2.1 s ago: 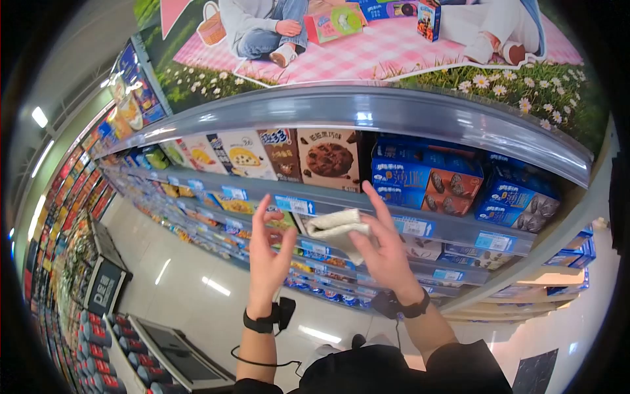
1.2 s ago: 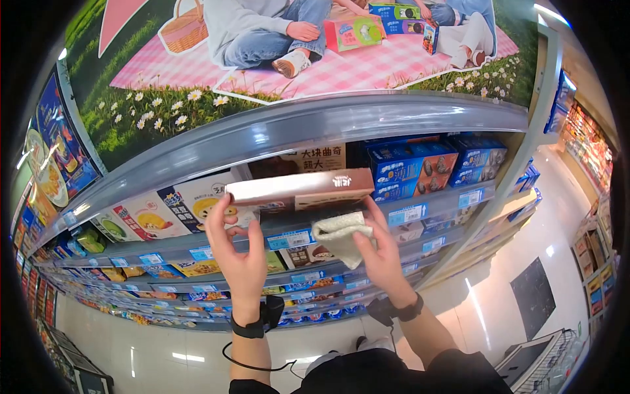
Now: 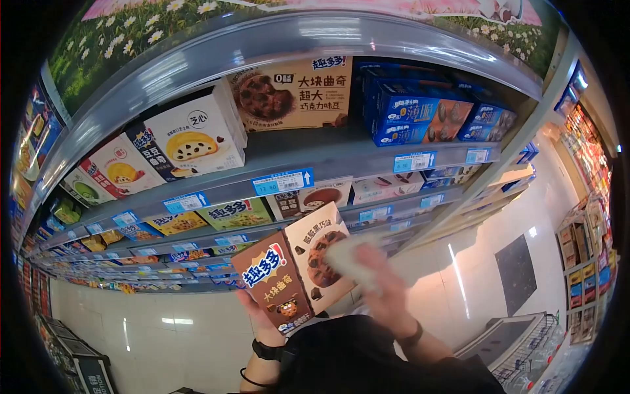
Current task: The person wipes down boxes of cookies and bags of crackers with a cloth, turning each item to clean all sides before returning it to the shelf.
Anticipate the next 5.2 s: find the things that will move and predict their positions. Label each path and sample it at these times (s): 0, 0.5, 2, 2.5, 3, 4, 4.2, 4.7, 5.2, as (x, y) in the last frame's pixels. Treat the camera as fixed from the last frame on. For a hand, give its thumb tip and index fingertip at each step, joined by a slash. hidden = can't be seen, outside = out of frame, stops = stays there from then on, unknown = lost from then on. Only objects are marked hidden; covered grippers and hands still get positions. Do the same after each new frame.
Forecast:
brown and beige chocolate cookie box: (295, 268) (285, 267) (301, 263) (307, 264) (317, 261) (318, 260) (304, 283) (317, 287) (321, 292)
pale cleaning cloth: (354, 260) (337, 262) (283, 292) (279, 296) (281, 305) (296, 292) (344, 243) (351, 243) (347, 250)
left hand: (235, 289)/(262, 262) (232, 298)/(260, 265) (243, 294)/(285, 269) (274, 316)/(289, 284) (303, 320)/(301, 290) (313, 313)/(303, 278) (303, 315)/(299, 282) (307, 318)/(308, 283) (312, 318)/(315, 285)
right hand: (368, 282)/(358, 262) (346, 290)/(328, 273) (302, 317)/(278, 309) (308, 311)/(282, 299) (312, 324)/(279, 324) (322, 313)/(295, 306) (350, 274)/(337, 253) (365, 263)/(356, 244) (360, 270)/(353, 247)

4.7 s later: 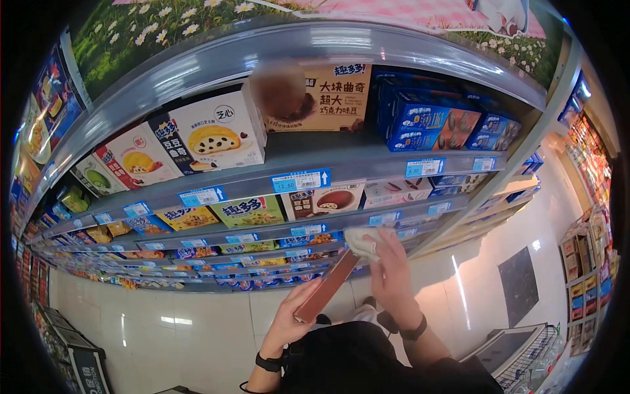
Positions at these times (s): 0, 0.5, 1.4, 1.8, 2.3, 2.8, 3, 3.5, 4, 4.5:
brown and beige chocolate cookie box: (329, 285) (332, 290) (330, 286) (322, 286) (304, 272) (296, 275) (309, 292) (316, 300) (321, 299) (303, 264)
pale cleaning cloth: (364, 242) (359, 249) (365, 244) (345, 257) (357, 252) (344, 284) (335, 272) (356, 260) (361, 254) (368, 267)
left hand: (317, 316)/(320, 281) (322, 316)/(327, 283) (318, 317)/(321, 282) (320, 318)/(317, 286) (295, 317)/(289, 280) (271, 283)/(284, 274) (285, 292)/(296, 285) (293, 295)/(294, 283) (296, 294)/(289, 278) (252, 283)/(268, 268)
right hand: (377, 262)/(369, 243) (372, 269)/(366, 247) (373, 267)/(367, 247) (360, 284)/(343, 266) (369, 274)/(359, 253) (360, 300)/(346, 283) (355, 291)/(338, 276) (370, 281)/(355, 265) (377, 274)/(364, 258) (375, 283)/(366, 263)

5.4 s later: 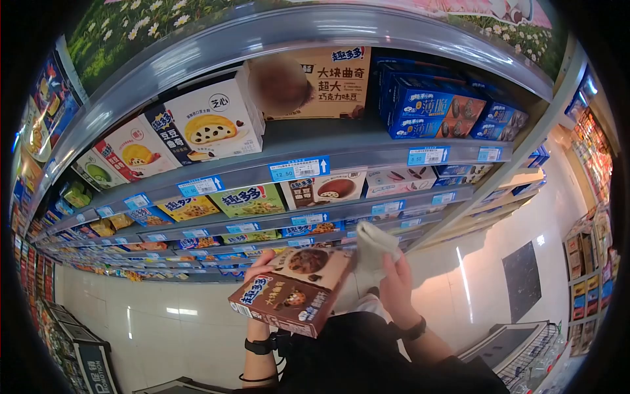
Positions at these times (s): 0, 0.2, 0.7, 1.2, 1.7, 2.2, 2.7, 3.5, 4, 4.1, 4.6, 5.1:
brown and beige chocolate cookie box: (293, 287) (293, 282) (299, 284) (332, 287) (355, 286) (357, 289) (323, 292) (320, 280) (337, 264) (337, 263) (322, 259) (323, 258)
pale cleaning cloth: (374, 250) (340, 279) (336, 277) (382, 262) (403, 248) (375, 294) (296, 307) (354, 246) (346, 272) (339, 276) (331, 289) (332, 307)
left hand: (268, 279)/(271, 268) (275, 284)/(272, 267) (294, 284)/(283, 274) (327, 290)/(316, 279) (361, 301)/(343, 288) (342, 309)/(335, 294) (297, 308)/(288, 294) (314, 293)/(307, 282) (302, 265)/(321, 256) (289, 262)/(320, 253) (259, 255)/(298, 241) (259, 248)/(302, 236)
right hand: (386, 256)/(378, 241) (353, 301)/(339, 280) (349, 304)/(334, 285) (394, 279)/(385, 258) (412, 264)/(403, 252) (385, 313)/(373, 297) (307, 331)/(288, 315) (360, 268)/(354, 249) (352, 293)/(341, 276) (347, 300)/(332, 285) (346, 307)/(323, 296) (347, 321)/(324, 316)

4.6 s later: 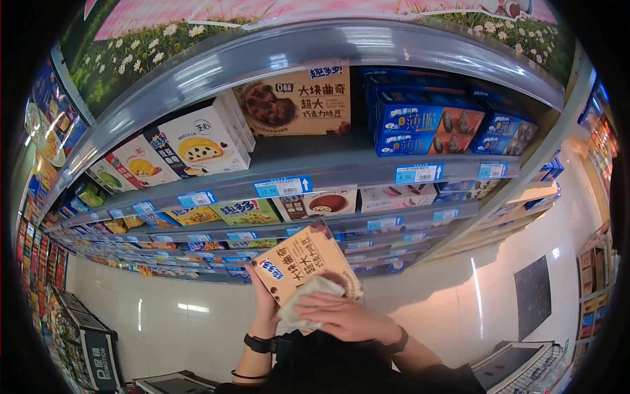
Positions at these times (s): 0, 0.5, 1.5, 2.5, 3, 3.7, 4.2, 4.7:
brown and beige chocolate cookie box: (307, 273) (307, 272) (293, 276) (330, 277) (313, 251) (289, 177) (293, 140) (304, 134)
pale cleaning cloth: (308, 303) (308, 320) (339, 311) (390, 255) (396, 258) (374, 226) (341, 213) (333, 194)
left hand: (246, 265)/(286, 254) (245, 259)/(289, 249) (220, 286)/(255, 264) (262, 272)/(296, 277) (267, 282)/(255, 250) (229, 199)/(218, 177) (238, 176)/(219, 155) (242, 178)/(235, 157)
right hand: (322, 321)/(299, 309) (322, 335)/(298, 327) (352, 285)/(341, 277) (388, 282)/(386, 266) (373, 275)/(387, 251) (387, 221)/(391, 183) (354, 207)/(348, 177) (343, 194)/(342, 171)

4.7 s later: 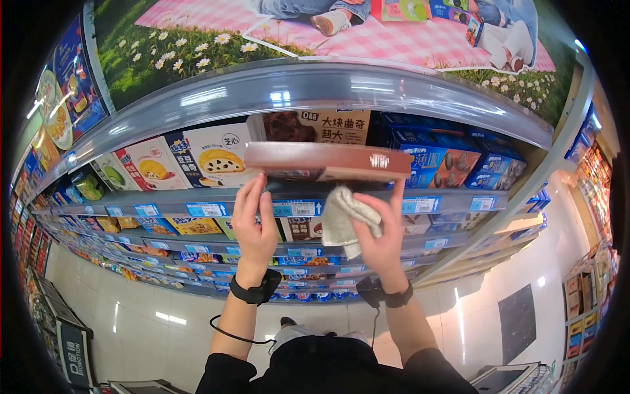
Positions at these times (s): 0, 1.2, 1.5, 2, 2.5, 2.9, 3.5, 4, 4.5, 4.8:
brown and beige chocolate cookie box: (327, 163) (320, 148) stops
white and navy cookie box: (213, 157) (213, 157) (213, 157) (208, 157) (203, 164) (205, 178) (237, 274) (232, 266) (231, 269) (237, 275)
pale cleaning cloth: (348, 219) (341, 201) (330, 208) (244, 211) (227, 214) (236, 229) (285, 300) (221, 299) (220, 298) (224, 294)
left hand: (265, 195)/(261, 175) (287, 200)/(279, 172) (260, 202)/(260, 181) (178, 171)/(163, 143) (173, 185)/(153, 158) (165, 209)/(145, 182) (191, 273)/(223, 266) (186, 268)/(218, 262) (185, 267)/(213, 258) (193, 271)/(223, 264)
right hand: (358, 219)/(359, 199) (356, 202)/(355, 176) (342, 209)/(350, 184) (248, 214)/(247, 193) (229, 215)/(228, 194) (236, 235)/(237, 218) (293, 292)/(295, 280) (227, 320)/(207, 309) (223, 317)/(209, 305) (226, 311)/(213, 298)

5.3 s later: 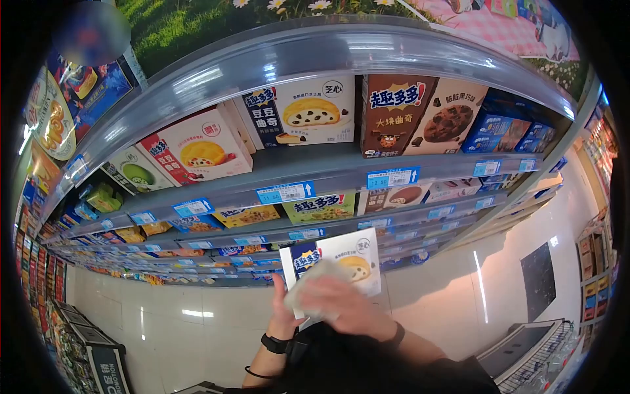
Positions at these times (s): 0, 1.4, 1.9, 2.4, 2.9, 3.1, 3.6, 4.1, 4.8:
white and navy cookie box: (331, 267) (317, 270) (326, 256) (323, 271) (323, 268) (325, 267) (324, 268) (340, 269) (318, 274)
pale cleaning cloth: (315, 288) (379, 248) (381, 242) (334, 261) (341, 256) (355, 248) (365, 246) (383, 250) (342, 268)
left hand: (271, 275)/(314, 264) (286, 296)/(295, 270) (312, 285)/(304, 266) (317, 287)/(309, 272) (318, 284)/(311, 271) (319, 283)/(311, 272) (313, 289)/(305, 276) (290, 268)/(298, 249) (282, 278)/(302, 263)
right hand: (325, 304)/(307, 293) (378, 256)/(373, 241) (384, 248)/(383, 230) (336, 283)/(323, 270) (341, 277)/(334, 260) (357, 262)/(355, 244) (369, 257)/(364, 242) (380, 266)/(388, 249) (346, 285)/(335, 271)

